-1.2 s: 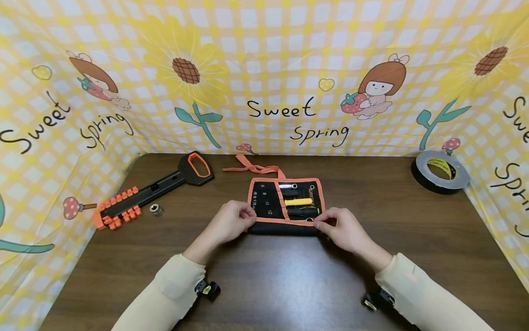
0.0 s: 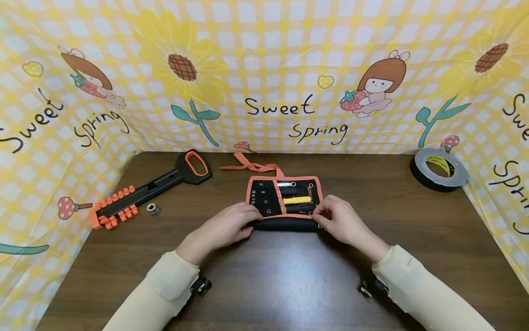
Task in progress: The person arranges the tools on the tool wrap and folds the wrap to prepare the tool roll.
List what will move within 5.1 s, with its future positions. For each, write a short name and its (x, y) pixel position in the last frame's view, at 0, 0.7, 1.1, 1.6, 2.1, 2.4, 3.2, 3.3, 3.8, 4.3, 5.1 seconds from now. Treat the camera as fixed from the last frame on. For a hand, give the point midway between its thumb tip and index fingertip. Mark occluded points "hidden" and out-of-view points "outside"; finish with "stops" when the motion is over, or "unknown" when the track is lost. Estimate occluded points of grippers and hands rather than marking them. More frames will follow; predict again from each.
left hand: (250, 223) (251, 214) (250, 213) (249, 213) (248, 209) (247, 205) (246, 208) (246, 208) (247, 204) (248, 199) (247, 192)
right hand: (305, 217) (304, 221) (304, 217) (303, 212) (303, 208) (303, 206) (303, 199) (303, 199) (302, 202) (300, 202) (298, 191)

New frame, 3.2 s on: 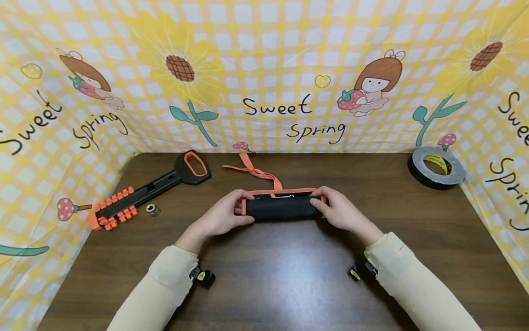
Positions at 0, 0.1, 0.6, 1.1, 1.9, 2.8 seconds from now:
black tool wrap with orange trim, holding tools: (282, 205) (282, 205) (284, 205) (284, 204) (282, 195) (284, 193)
left hand: (245, 208) (245, 208) (246, 204) (246, 199) (246, 191) (251, 185)
right hand: (301, 198) (301, 198) (300, 201) (299, 201) (297, 190) (297, 187)

